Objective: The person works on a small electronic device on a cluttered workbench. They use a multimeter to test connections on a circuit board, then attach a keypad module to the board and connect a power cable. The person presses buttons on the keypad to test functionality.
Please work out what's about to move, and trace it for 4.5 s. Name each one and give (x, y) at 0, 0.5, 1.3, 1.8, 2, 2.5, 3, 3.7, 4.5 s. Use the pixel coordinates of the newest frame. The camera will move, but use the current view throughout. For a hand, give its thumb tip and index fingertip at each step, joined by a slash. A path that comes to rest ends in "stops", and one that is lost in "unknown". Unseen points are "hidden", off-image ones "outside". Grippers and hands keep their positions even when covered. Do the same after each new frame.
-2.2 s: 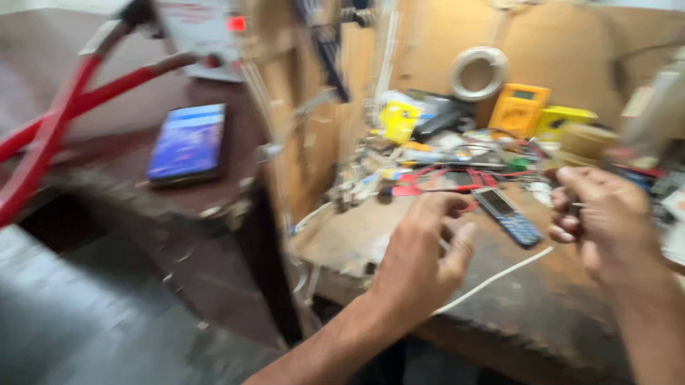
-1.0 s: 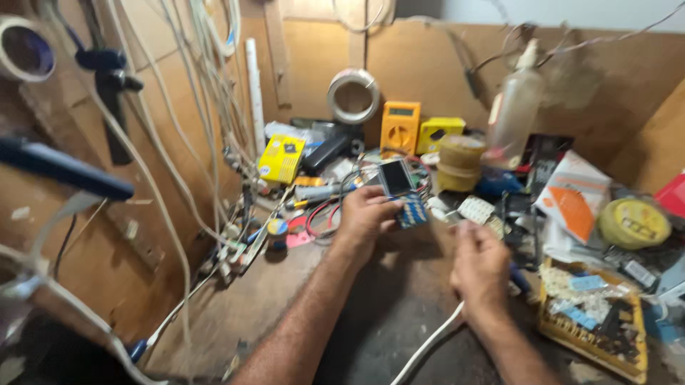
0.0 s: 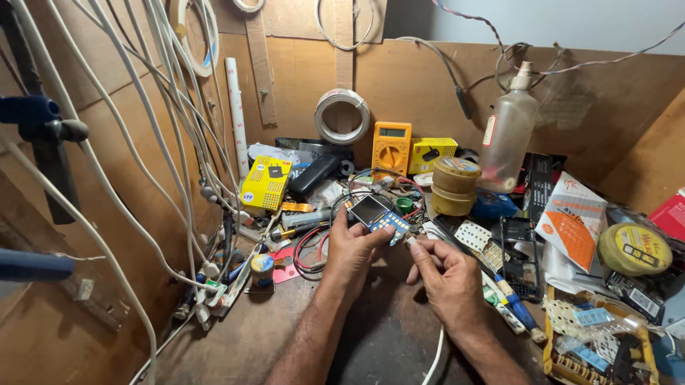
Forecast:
left hand: (390, 230)/(362, 197) (390, 229)/(345, 203) (392, 232)/(382, 215) (396, 233)/(388, 216) (393, 233)/(386, 217) (393, 235)/(386, 221) (395, 237)/(388, 222) (395, 238)/(388, 227) (402, 238)/(391, 219)
right hand: (414, 248)/(407, 249) (410, 251)/(405, 255) (408, 253)/(405, 262) (410, 254)/(405, 263) (410, 251)/(407, 253) (419, 251)/(418, 259) stops

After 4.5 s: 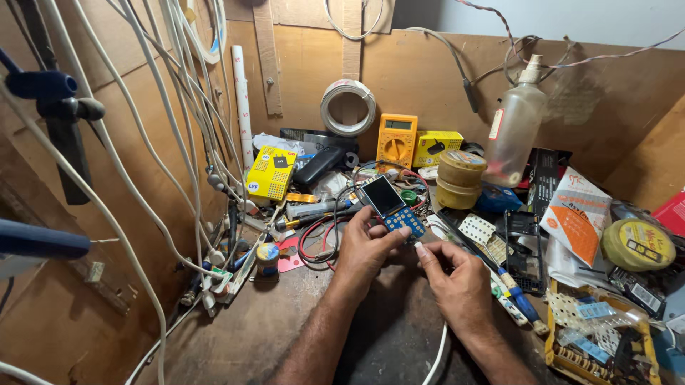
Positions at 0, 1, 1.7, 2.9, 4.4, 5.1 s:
left hand: (406, 231)/(395, 212) (409, 234)/(400, 217) (408, 234)/(399, 219) (409, 234)/(400, 217) (403, 230)/(396, 227) (399, 226)/(396, 221)

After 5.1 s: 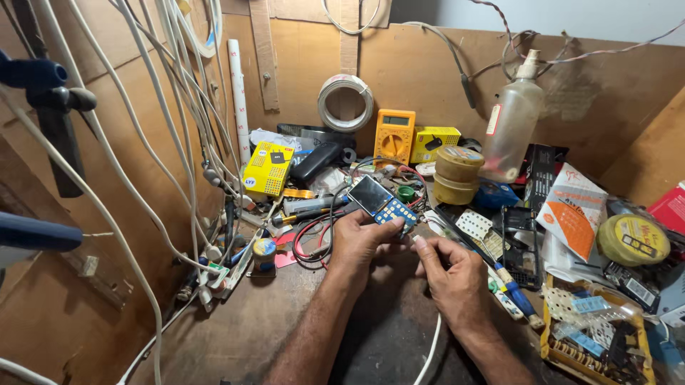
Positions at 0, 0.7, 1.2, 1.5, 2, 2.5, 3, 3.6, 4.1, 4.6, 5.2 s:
blue phone circuit board with screen: (381, 205) (382, 208) (386, 205) (386, 205) (386, 204) (386, 205) (386, 205) (387, 204) (386, 204) (385, 204) (340, 183)
left hand: (396, 222)/(393, 217) (399, 225)/(397, 219) (403, 226)/(397, 217) (405, 228)/(397, 215) (402, 227)/(396, 217) (403, 227)/(398, 217) (402, 226)/(397, 215) (404, 227)/(398, 215) (402, 227)/(398, 215) (402, 227)/(397, 216) (365, 198)/(359, 196)

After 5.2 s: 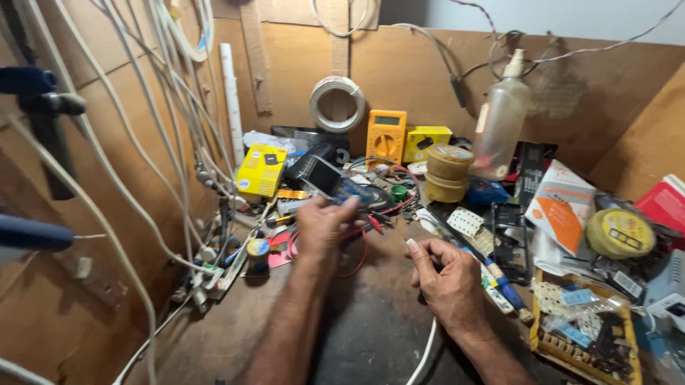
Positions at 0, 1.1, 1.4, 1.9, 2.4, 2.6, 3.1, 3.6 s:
blue phone circuit board with screen: (334, 184) (416, 242) (407, 241) (387, 237) (399, 228) (399, 229) (396, 234) (401, 239)
white charging cable: (430, 342) (409, 328) (397, 326) (371, 326) (298, 282) (294, 277) (298, 312) (323, 313)
left hand: (360, 198)/(354, 197) (414, 261)/(420, 259) (406, 258)/(410, 258) (391, 256)/(380, 262) (301, 177)/(313, 165) (292, 158)/(287, 143) (298, 213)/(299, 204) (344, 229)/(331, 205)
right hand: (409, 244)/(407, 256) (435, 233)/(431, 225) (429, 228)/(424, 224) (400, 241)/(399, 242) (408, 234)/(409, 240) (409, 235)/(409, 239) (405, 236)/(407, 241) (409, 230)/(426, 225)

